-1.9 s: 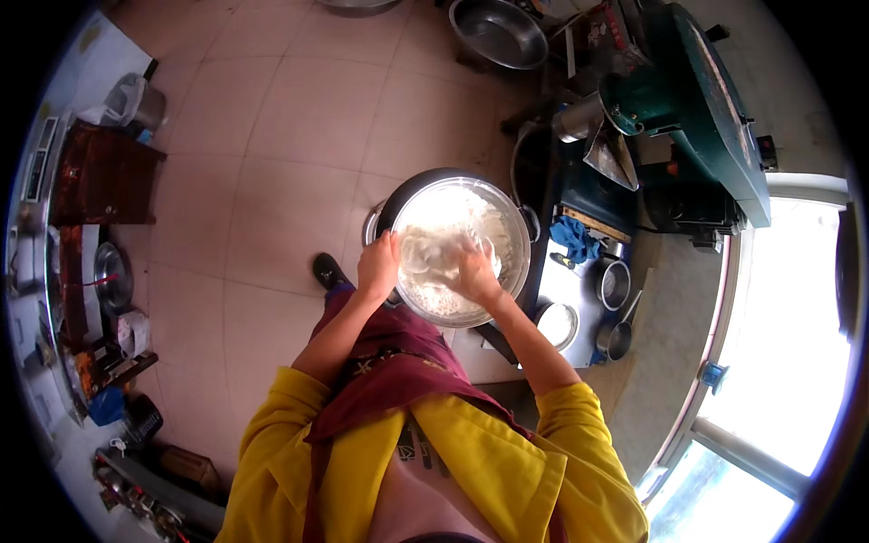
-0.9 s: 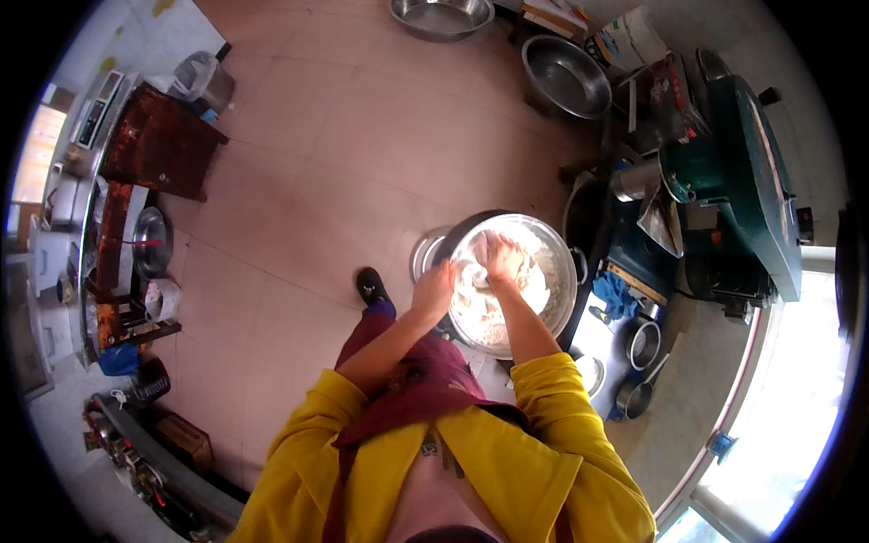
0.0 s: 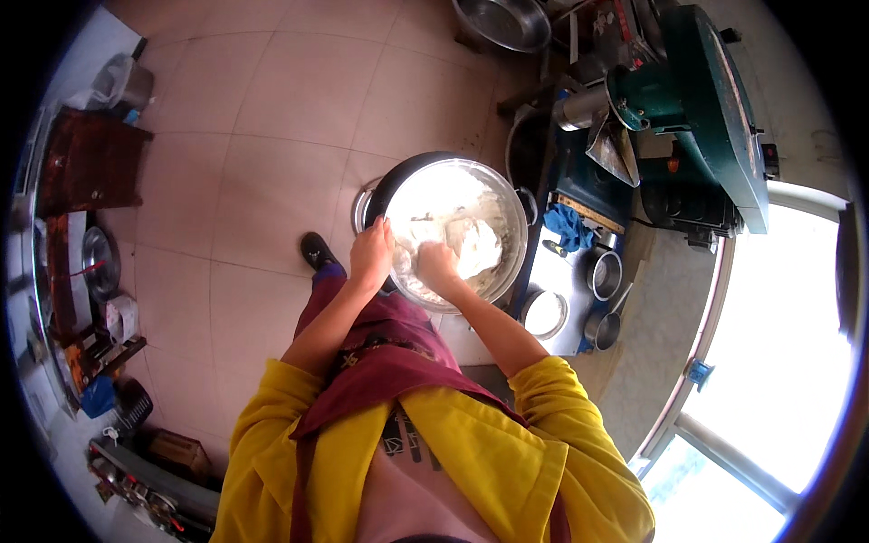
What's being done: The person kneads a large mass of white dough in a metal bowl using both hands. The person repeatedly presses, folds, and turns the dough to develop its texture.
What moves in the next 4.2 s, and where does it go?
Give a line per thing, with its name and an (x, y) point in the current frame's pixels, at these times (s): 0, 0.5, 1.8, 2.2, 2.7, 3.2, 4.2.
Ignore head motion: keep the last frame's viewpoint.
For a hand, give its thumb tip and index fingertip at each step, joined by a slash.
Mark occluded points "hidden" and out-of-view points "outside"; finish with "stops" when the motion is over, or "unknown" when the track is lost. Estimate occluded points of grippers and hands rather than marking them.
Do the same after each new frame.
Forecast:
white dough: (462, 247) (456, 231) (448, 230) (455, 229) (456, 236) (461, 239) (448, 221)
right hand: (424, 261)/(422, 259) (406, 225)/(411, 221) (444, 171)/(460, 177) (402, 213)/(401, 187) (432, 257)/(423, 247) (444, 237)/(451, 216) (398, 206)/(408, 180)

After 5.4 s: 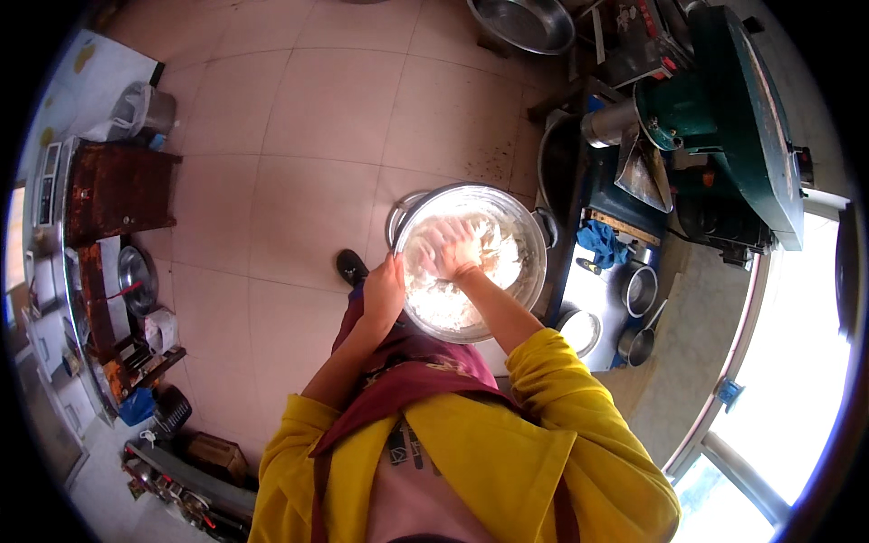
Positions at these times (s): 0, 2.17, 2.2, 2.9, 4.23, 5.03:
white dough: (472, 254) (464, 260) (464, 260) (469, 277) (456, 272) (456, 259)
left hand: (401, 258)/(397, 264) (403, 245)/(398, 253) (403, 245)/(399, 253) (404, 257)/(400, 264) (398, 242)/(403, 236) (405, 285)/(391, 265)
right hand: (425, 250)/(428, 236) (455, 222)/(465, 207) (464, 219)/(478, 205) (454, 253)/(478, 244) (477, 253)/(485, 260) (443, 233)/(455, 225)

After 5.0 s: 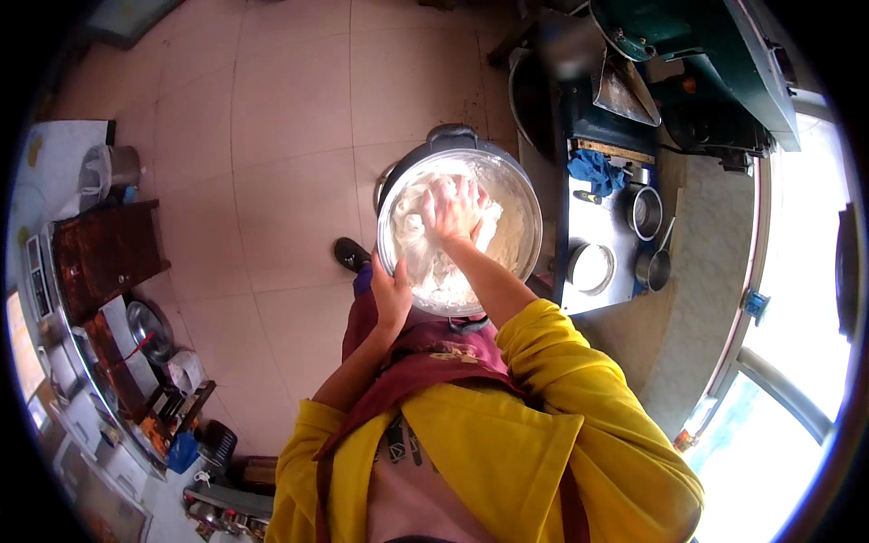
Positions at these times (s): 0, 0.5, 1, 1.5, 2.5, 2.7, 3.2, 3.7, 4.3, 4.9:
metal mixing bowl: (459, 232) (459, 225) (468, 229) (465, 221) stops
white dough: (448, 220) (447, 224) (464, 248) (452, 212) (463, 226) (461, 217) (463, 212) (472, 228) (461, 207) (475, 222)
left hand: (403, 260)/(383, 243) (387, 225)/(379, 218) (390, 218)/(385, 206) (387, 216)/(382, 205) (386, 211)/(382, 199) (387, 215)/(383, 203) (384, 206)/(380, 191) stops
right hand: (428, 197)/(439, 186) (436, 169)/(442, 171) (432, 235)/(452, 216) (422, 186)/(427, 184) (412, 240)/(420, 223) (404, 221)/(413, 206) (405, 205)/(414, 201) (434, 265)/(429, 247) (401, 208)/(408, 205) (437, 258)/(434, 235)

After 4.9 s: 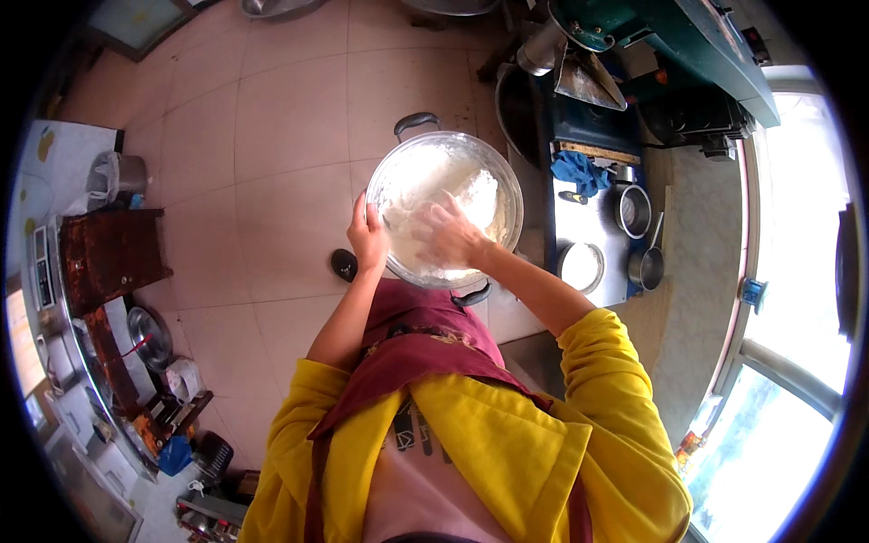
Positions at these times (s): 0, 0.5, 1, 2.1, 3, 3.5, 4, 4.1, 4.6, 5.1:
white dough: (455, 214) (447, 209) (443, 194) (426, 235) (417, 235) (429, 240) (432, 203) (432, 199) (437, 226) (432, 219)
left hand: (371, 204)/(365, 192) (369, 211)/(365, 199) (373, 212)/(366, 202) (371, 225)/(366, 217) (362, 211)/(360, 212) (369, 218)/(371, 218) (370, 213)/(371, 213) (370, 210)/(370, 210) (369, 208)/(370, 205) (368, 219)/(369, 218)
right hand: (420, 249)/(416, 228) (402, 230)/(404, 220) (391, 203)/(389, 186) (398, 223)/(419, 204) (407, 205)/(422, 202) (394, 235)/(404, 217) (394, 177)/(401, 172) (393, 174)/(401, 170) (413, 238)/(410, 219) (399, 212)/(402, 208)

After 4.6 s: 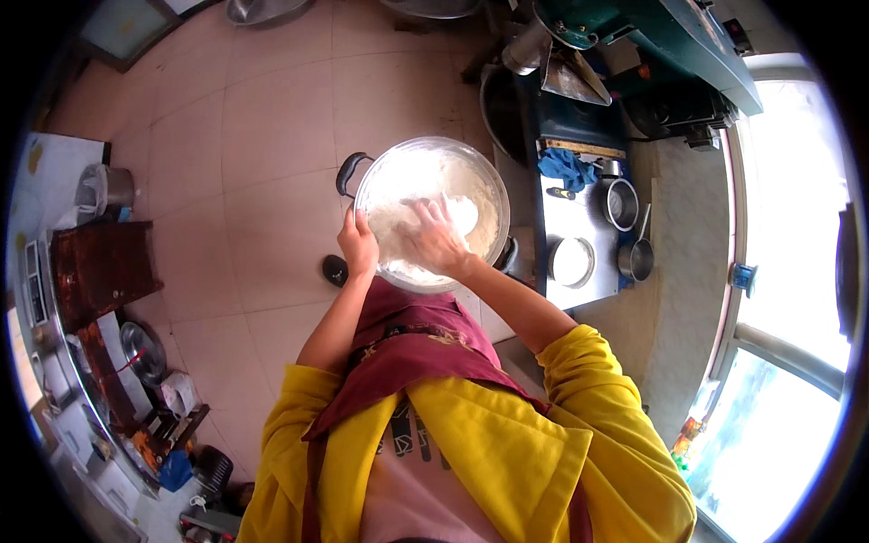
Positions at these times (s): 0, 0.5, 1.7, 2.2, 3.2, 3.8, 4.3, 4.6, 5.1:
white dough: (429, 225) (424, 219) (409, 231) (412, 232) (415, 215) (420, 222) (418, 221) (412, 220) (417, 206)
left hand: (361, 210)/(362, 207) (361, 220)/(361, 219) (361, 216)/(362, 213) (363, 223)/(363, 223) (357, 211)/(360, 213) (362, 215)/(362, 213) (365, 216)/(364, 216) stops
right hand: (406, 238)/(403, 219) (391, 213)/(393, 209) (416, 247)/(421, 242) (399, 260)/(404, 257) (456, 224)/(459, 195) (442, 230)/(448, 218) (399, 188)/(413, 174) (394, 201)/(407, 187) (400, 169)/(406, 167)

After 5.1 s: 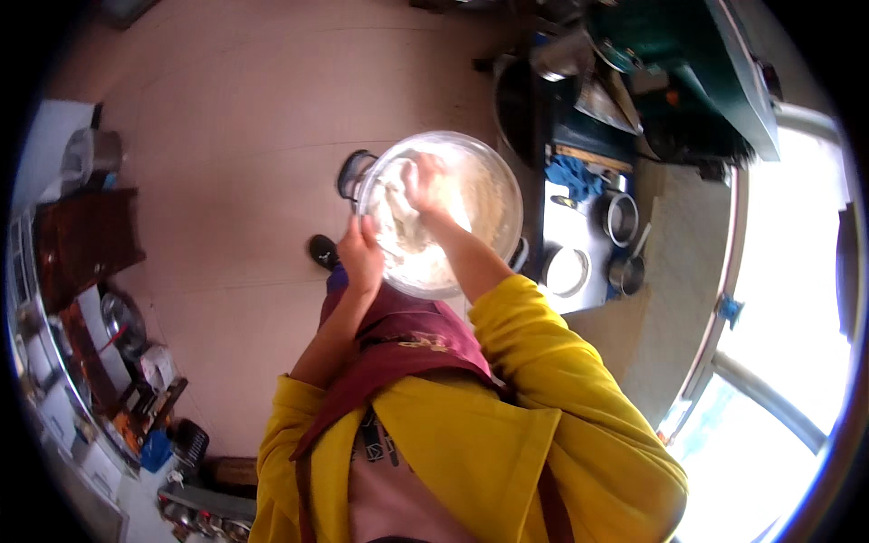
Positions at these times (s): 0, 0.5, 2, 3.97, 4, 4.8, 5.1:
white dough: (422, 206) (416, 223) (417, 223) (429, 212) (429, 212) (436, 227) (428, 217)
left hand: (368, 218)/(365, 221) (362, 210)/(360, 209) (364, 205)/(361, 202) (366, 214)/(363, 210) (367, 214)/(364, 210) (369, 227)/(366, 221) (369, 231)/(366, 226)
right hand: (409, 166)/(414, 162) (438, 236)/(428, 226) (426, 233)/(424, 212) (391, 203)/(398, 193) (396, 210)/(404, 199) (412, 242)/(411, 220) (397, 212)/(398, 200)

